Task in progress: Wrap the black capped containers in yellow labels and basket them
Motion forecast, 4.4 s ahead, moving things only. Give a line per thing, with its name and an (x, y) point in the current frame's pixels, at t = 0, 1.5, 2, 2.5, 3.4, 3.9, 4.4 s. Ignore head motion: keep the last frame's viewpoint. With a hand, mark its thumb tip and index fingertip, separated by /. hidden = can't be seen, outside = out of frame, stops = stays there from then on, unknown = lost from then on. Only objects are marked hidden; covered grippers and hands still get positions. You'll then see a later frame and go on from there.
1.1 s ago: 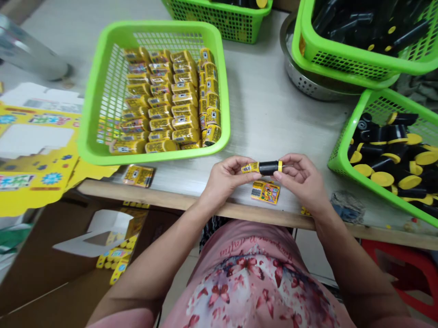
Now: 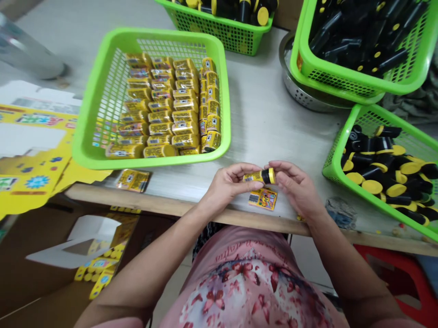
black plastic container: (264, 176) (290, 193) (289, 189) (288, 185) (274, 169) (271, 168) (296, 192)
yellow printed label sleeve: (253, 177) (288, 195) (289, 191) (289, 186) (268, 171) stops
yellow round cap: (272, 176) (295, 195) (295, 190) (294, 185) (283, 167) (279, 166) (301, 193)
left hand: (265, 188)/(260, 172) (271, 194)/(301, 189) unknown
right hand: (274, 177)/(270, 168) (281, 144)/(261, 165) unknown

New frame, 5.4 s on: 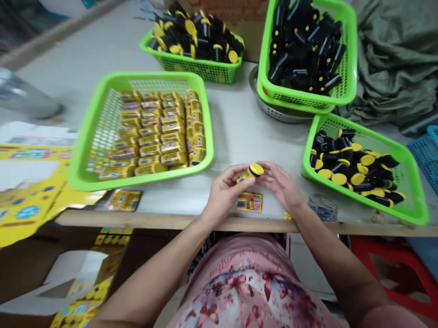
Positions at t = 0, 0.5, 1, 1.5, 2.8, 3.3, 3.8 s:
black plastic container: (249, 174) (252, 178) (254, 180) (253, 179) (251, 181) (304, 245) (295, 240)
yellow printed label sleeve: (245, 177) (250, 181) (253, 183) (252, 182) (251, 185) (301, 251) (294, 243)
yellow round cap: (257, 169) (255, 169) (256, 172) (255, 172) (252, 173) (307, 236) (297, 234)
left hand: (256, 181)/(254, 170) (250, 175)/(259, 178) (255, 197)/(258, 167) (257, 192)/(257, 173) (254, 183)/(258, 175) (274, 229)/(275, 210) (296, 256)/(292, 245)
right hand: (271, 164)/(256, 166) (253, 188)/(253, 163) (254, 191)/(253, 168) (253, 188)/(252, 170) (253, 190)/(254, 175) (302, 253)/(293, 240) (299, 238)/(288, 243)

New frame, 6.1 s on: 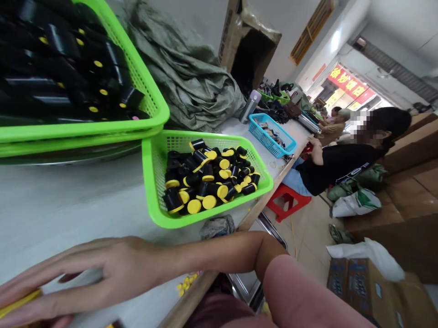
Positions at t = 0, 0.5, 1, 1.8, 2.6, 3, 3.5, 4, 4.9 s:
black plastic container: hidden hidden (59, 311) outside outside hidden outside outside outside
yellow printed label sleeve: hidden hidden (55, 325) outside hidden hidden hidden outside outside
yellow round cap: hidden hidden (69, 280) hidden hidden outside outside outside outside

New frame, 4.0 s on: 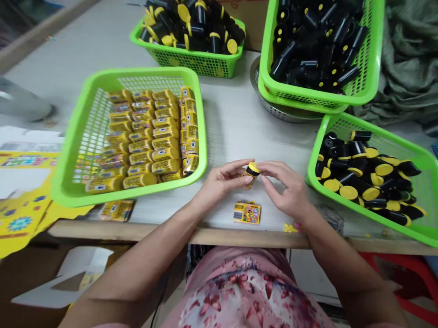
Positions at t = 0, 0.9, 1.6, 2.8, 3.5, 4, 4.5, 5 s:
yellow printed label sleeve: (249, 180) (248, 177) (243, 173) (250, 178) (254, 175) (250, 173) (245, 170) (251, 179)
yellow round cap: (254, 167) (250, 163) (254, 168) (253, 168) (256, 162) (249, 161) (242, 158) (254, 167)
left hand: (255, 181)/(256, 163) (254, 177)/(252, 162) (255, 180)/(255, 165) (258, 179)/(255, 163) (253, 171)/(261, 175) (254, 168)/(252, 170) (249, 165)/(245, 167) (254, 172)/(260, 177)
right hand: (264, 179)/(256, 170) (245, 188)/(248, 161) (258, 175)/(254, 166) (251, 182)/(250, 163) (255, 181)/(256, 159) (256, 182)/(251, 155) (257, 181)/(252, 170) (256, 185)/(258, 159)

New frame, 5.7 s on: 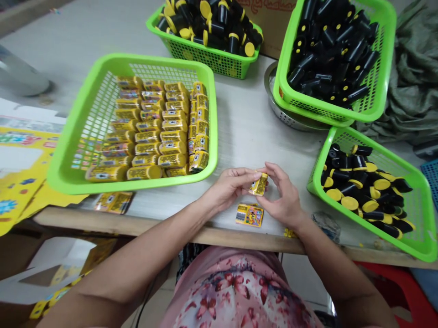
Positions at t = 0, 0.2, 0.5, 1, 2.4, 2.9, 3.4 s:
black plastic container: (259, 184) (257, 187) (261, 180) (256, 176) hidden (261, 170) (263, 172)
yellow printed label sleeve: (259, 185) (257, 188) (260, 181) (255, 176) hidden (261, 175) (261, 179)
yellow round cap: (264, 175) (258, 177) (263, 170) (258, 171) hidden (259, 160) (264, 166)
right hand: (260, 192)/(266, 165) (261, 192)/(258, 169) (259, 188)/(268, 161) (258, 186)/(257, 165) unknown

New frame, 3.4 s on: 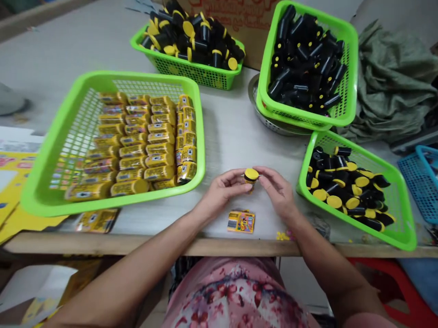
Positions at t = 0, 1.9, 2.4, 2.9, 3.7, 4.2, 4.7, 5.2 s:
black plastic container: (250, 179) hidden hidden (256, 177) (250, 185) (247, 191) (248, 188) (245, 183)
yellow printed label sleeve: (249, 186) hidden hidden (256, 178) (250, 187) (247, 192) (248, 189) (245, 183)

